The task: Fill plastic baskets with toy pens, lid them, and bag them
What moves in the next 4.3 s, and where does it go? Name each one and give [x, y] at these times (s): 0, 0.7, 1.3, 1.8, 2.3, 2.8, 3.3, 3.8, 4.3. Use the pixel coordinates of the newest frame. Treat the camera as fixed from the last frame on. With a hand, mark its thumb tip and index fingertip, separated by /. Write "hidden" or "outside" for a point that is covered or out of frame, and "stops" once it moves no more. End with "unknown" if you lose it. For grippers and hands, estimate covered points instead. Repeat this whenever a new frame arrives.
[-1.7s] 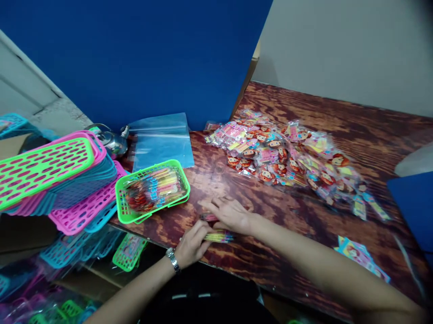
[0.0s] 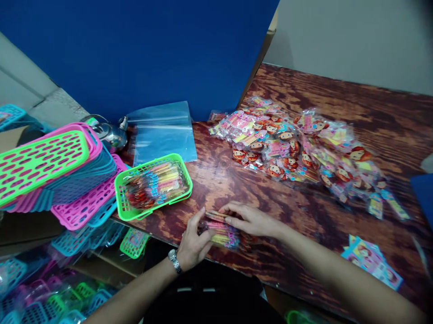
bundle of wrapped toy pens: [222, 230] [219, 224] [146, 191] [141, 187] [148, 192] [158, 186] [159, 189] [162, 185] [159, 190]
green perforated lid: [37, 164] [37, 164] [37, 164] [37, 164] [37, 164] [37, 164] [37, 164] [37, 164] [20, 172]
left hand: [208, 238]/[216, 230] [220, 233]/[214, 202] [149, 200]/[133, 169] [146, 197]/[132, 172] [149, 200]/[132, 170] [160, 193]/[157, 171] [155, 194]/[156, 174] [155, 194]/[159, 172] [160, 193]/[161, 178]
right hand: [227, 219]/[220, 215] [233, 231]/[218, 207] [161, 203]/[138, 178] [154, 198]/[138, 173] [158, 198]/[143, 176] [163, 192]/[142, 169] [164, 195]/[148, 171] [162, 193]/[144, 166] [66, 192]/[1, 161]

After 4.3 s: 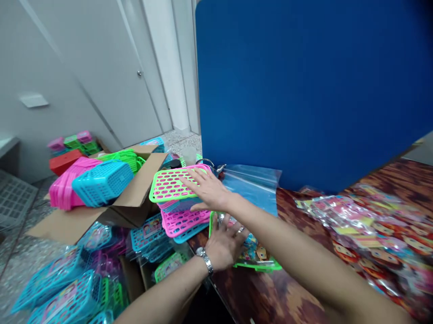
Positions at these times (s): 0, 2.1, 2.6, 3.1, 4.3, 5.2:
green perforated lid: [176, 184] [241, 234] [241, 235] [242, 236] [242, 237] [246, 239]
right hand: [196, 210]/[184, 179] [256, 220]/[253, 206] [255, 223]/[252, 208] [250, 224]/[250, 207] [248, 225]/[248, 207] [237, 210]/[239, 214]

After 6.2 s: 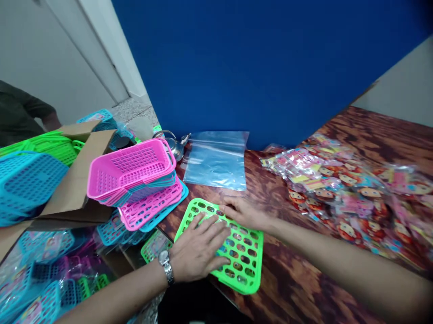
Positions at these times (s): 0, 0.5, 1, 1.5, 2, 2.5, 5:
green perforated lid: [221, 246] [224, 252] [222, 252] [220, 243] [226, 250] [229, 250] [225, 238]
left hand: [228, 268]/[235, 232] [231, 267]/[229, 216] [230, 269]/[231, 217] [230, 266]/[230, 218] [232, 272]/[230, 220] [234, 268]/[237, 229] unknown
right hand: [219, 205]/[228, 212] [226, 210]/[229, 216] [251, 216]/[239, 214] [236, 274]/[232, 238] [196, 197]/[205, 205] [189, 200]/[203, 204] [267, 246]/[261, 221]

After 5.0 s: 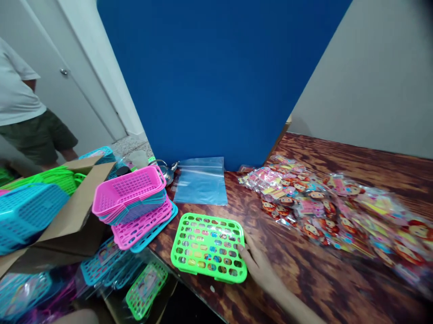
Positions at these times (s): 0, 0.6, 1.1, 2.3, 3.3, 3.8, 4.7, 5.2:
green plastic basket: [209, 255] [209, 252] [208, 252] [230, 256] [231, 261] stops
green perforated lid: [209, 247] [209, 244] [208, 244] [231, 253] [232, 257] stops
clear plastic bag: [201, 181] [201, 181] [201, 181] [199, 181] [200, 179] [199, 180] [202, 187] [217, 194]
right hand: [239, 243]/[235, 225] [239, 243]/[235, 226] [240, 244]/[236, 227] [212, 189]/[215, 192] [208, 207]/[207, 195] [218, 191]/[217, 196] [228, 187]/[216, 180] [247, 195]/[239, 193]

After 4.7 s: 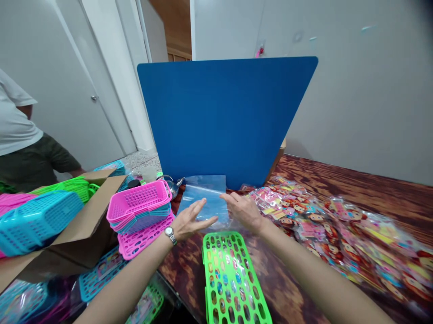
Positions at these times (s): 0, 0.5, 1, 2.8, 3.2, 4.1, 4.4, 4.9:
green plastic basket: [232, 280] [232, 280] [232, 280] [234, 290] [236, 296] [239, 300] stops
green perforated lid: [233, 276] [233, 276] [233, 276] [235, 286] [236, 292] [240, 295] stops
clear plastic bag: [206, 203] [221, 213] [249, 162] [225, 211] [228, 214] [237, 216] stops
left hand: [199, 217]/[209, 218] [200, 212]/[206, 200] [198, 192]/[194, 175] [202, 252]/[208, 245] [206, 250]/[210, 239] [209, 258]/[216, 248] [211, 247]/[212, 242] [214, 242]/[214, 244]
right hand: [230, 204]/[219, 197] [247, 214]/[240, 211] [280, 186]/[277, 162] [241, 232]/[234, 231] unknown

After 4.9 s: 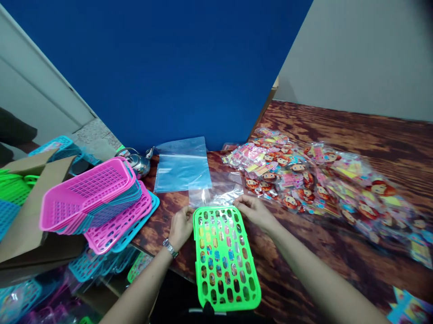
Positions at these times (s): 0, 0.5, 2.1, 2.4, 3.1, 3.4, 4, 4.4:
clear plastic bag: [216, 193] [216, 191] [216, 190] [218, 190] [218, 189] [216, 189] [214, 191] [210, 202]
left hand: [196, 214]/[196, 215] [192, 211]/[192, 214] [199, 205]/[197, 202] [202, 209]/[204, 211] [220, 205]/[213, 199] [213, 199]/[215, 199] [189, 206]/[192, 207] [185, 227]/[193, 227]
right hand: [234, 202]/[236, 208] [239, 208]/[235, 210] [236, 206]/[233, 208] [235, 206]/[232, 207] [235, 205]/[232, 207] [225, 204]/[222, 198] [228, 206]/[220, 208] [243, 221]/[233, 218]

